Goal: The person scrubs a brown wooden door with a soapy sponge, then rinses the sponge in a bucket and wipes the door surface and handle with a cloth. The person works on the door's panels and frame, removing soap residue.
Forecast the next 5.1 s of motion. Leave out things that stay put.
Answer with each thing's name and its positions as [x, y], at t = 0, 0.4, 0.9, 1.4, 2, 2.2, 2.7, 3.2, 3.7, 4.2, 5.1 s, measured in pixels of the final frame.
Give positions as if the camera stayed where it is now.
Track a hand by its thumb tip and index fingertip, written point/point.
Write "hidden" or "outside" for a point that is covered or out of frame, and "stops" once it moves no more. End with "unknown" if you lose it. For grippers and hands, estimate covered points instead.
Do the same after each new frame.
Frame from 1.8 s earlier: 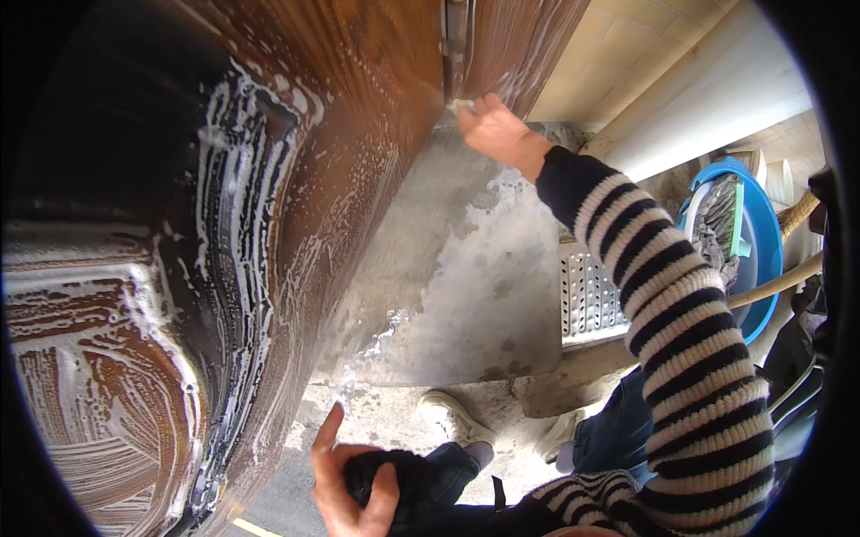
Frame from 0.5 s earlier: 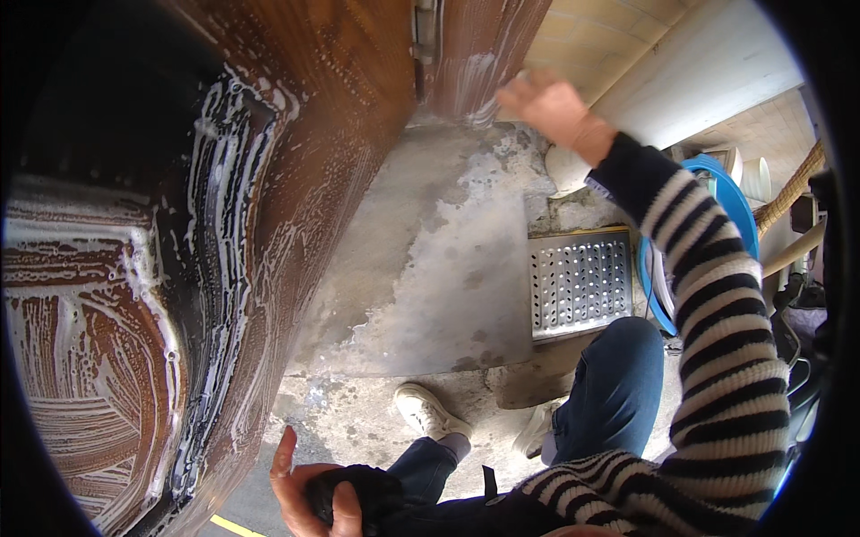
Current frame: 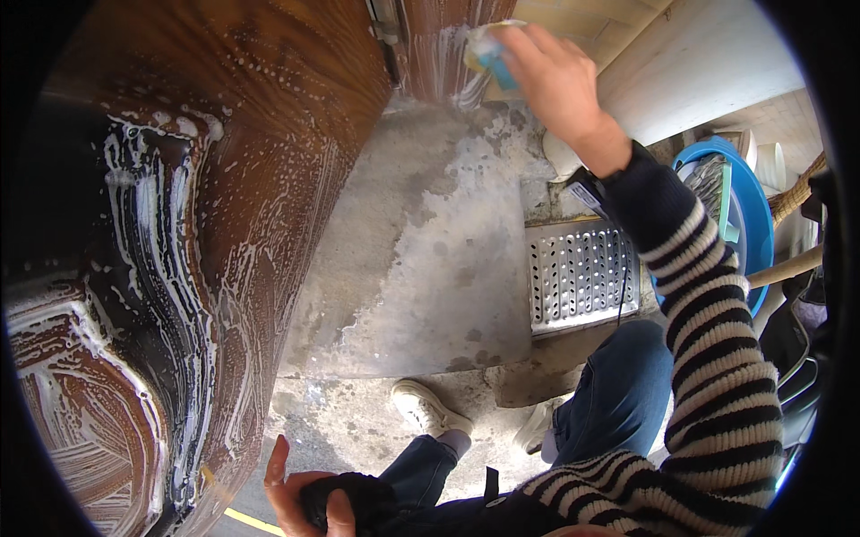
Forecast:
yellow and blue sponge: [490, 52] [457, 113] [437, 88] [453, 15] hidden hidden hidden hidden hidden outside [436, 19]
black cloth: [343, 502] [348, 505] [346, 508] [378, 513] [442, 385] [417, 335] [404, 291] [402, 274] [390, 291] [398, 332] [399, 316]
left hand: [340, 491]/[282, 446] [343, 493]/[289, 456] [345, 498]/[279, 451] [366, 495]/[303, 438] [445, 355]/[405, 295] [416, 302]/[382, 251] [402, 258]/[370, 219] [400, 242]/[368, 206] [385, 255]/[350, 218] [389, 297]/[356, 249] [399, 283]/[366, 239]
right hand: [517, 64]/[500, 46] [478, 124]/[458, 112] [463, 92]/[448, 80] [492, 25]/[477, 12] unknown

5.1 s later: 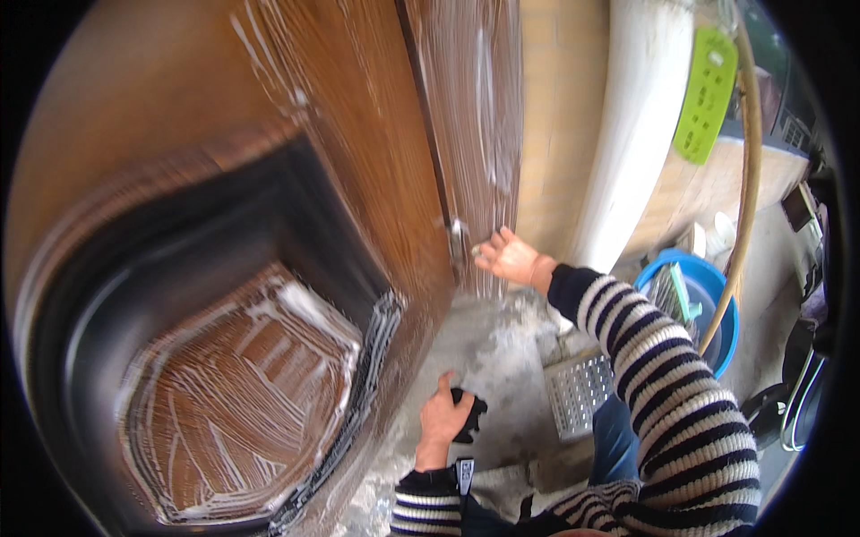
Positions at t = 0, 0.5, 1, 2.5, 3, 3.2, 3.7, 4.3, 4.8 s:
yellow and blue sponge: [478, 251] outside outside [497, 56] outside outside outside [461, 106] [454, 34]
black cloth: [468, 415] [462, 400] [456, 401] [458, 397] [456, 395] [456, 395] [454, 392] [456, 398] [455, 407]
left hand: [468, 393]/[447, 373] [463, 379]/[440, 362] [457, 380]/[436, 363] [456, 377]/[434, 360] [456, 375]/[433, 359] [456, 373]/[435, 358] [455, 371]/[434, 358] [456, 377]/[434, 362] [454, 386]/[432, 367]
right hand: [495, 265]/[486, 260] outside outside [508, 53]/[503, 30] outside outside outside [492, 114]/[457, 88] [483, 48]/[455, 21]

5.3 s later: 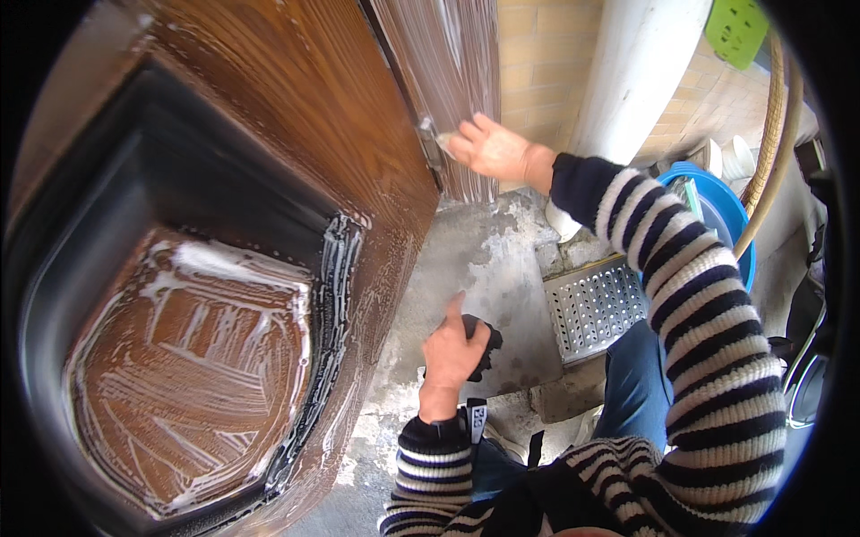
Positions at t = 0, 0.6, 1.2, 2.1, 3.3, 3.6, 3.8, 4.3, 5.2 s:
yellow and blue sponge: [445, 141] [542, 292] [697, 397] hidden hidden hidden hidden hidden hidden
black cloth: [477, 346] [527, 411] [536, 524] hidden hidden hidden hidden hidden hidden
left hand: [479, 323]/[458, 293] [536, 392]/[522, 365] [529, 502]/[528, 484] unknown
right hand: [469, 156]/[461, 145] [543, 279]/[536, 288] [703, 397]/[683, 386] unknown

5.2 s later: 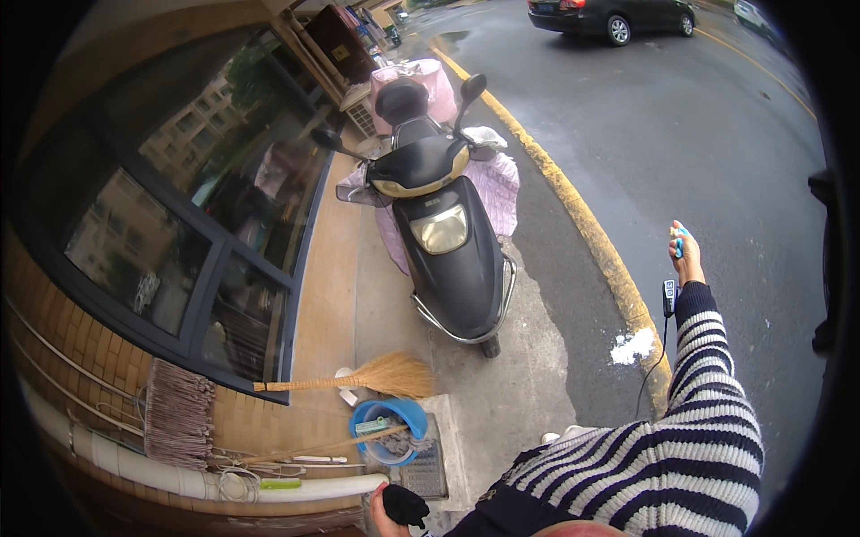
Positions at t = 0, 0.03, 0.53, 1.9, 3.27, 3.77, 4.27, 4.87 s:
yellow and blue sponge: [679, 240] [679, 239] [676, 218] hidden [654, 222] [663, 220] [670, 219] [711, 248]
black cloth: [404, 506] [403, 505] [390, 507] [397, 447] [393, 484] [393, 526] [403, 520] [408, 507]
left hand: [374, 491]/[384, 490] [373, 491]/[384, 491] [365, 493]/[381, 501] [382, 421]/[387, 417] [370, 471]/[373, 464] [366, 519]/[369, 511] [377, 512]/[380, 505] [382, 499]/[385, 491]
right hand: [676, 234]/[675, 223] [675, 231]/[674, 220] [676, 204]/[671, 207] [757, 343]/[758, 344] [652, 228]/[650, 213] unknown

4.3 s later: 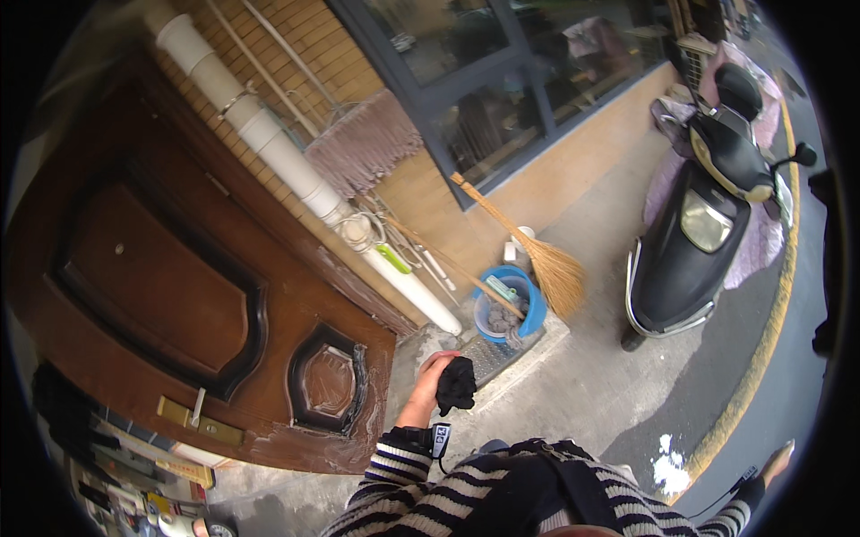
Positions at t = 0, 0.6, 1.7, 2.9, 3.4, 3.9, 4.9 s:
yellow and blue sponge: hidden hidden hidden [767, 446] [774, 444] [760, 466] hidden
black cloth: [456, 384] [470, 379] [491, 363] [468, 369] [460, 370] [454, 374] [481, 369]
left hand: [449, 359]/[457, 355] [464, 353]/[473, 350] [492, 333]/[500, 332] [461, 341]/[468, 340] [453, 345]/[461, 342] [446, 348]/[455, 346] [476, 340]/[484, 338]

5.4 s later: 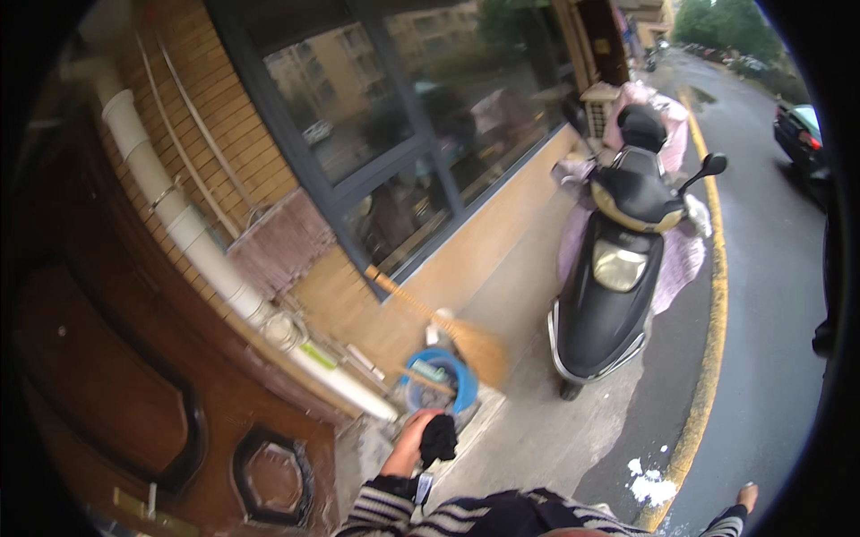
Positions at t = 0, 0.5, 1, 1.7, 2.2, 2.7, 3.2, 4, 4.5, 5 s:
yellow and blue sponge: [730, 415] [611, 403] [476, 369] [306, 447] [274, 481] [279, 498] outside [353, 535] [413, 517] [409, 508]
black cloth: [438, 439] [408, 456] [343, 509] [304, 534] [295, 519] [299, 519] outside outside [417, 519] [410, 509]
left hand: [433, 414]/[441, 412] [395, 435]/[403, 432] [318, 497]/[331, 487] [284, 512]/[294, 500] [269, 492]/[282, 488] [276, 503]/[284, 501] outside outside [405, 521]/[412, 521] [398, 512]/[410, 511]

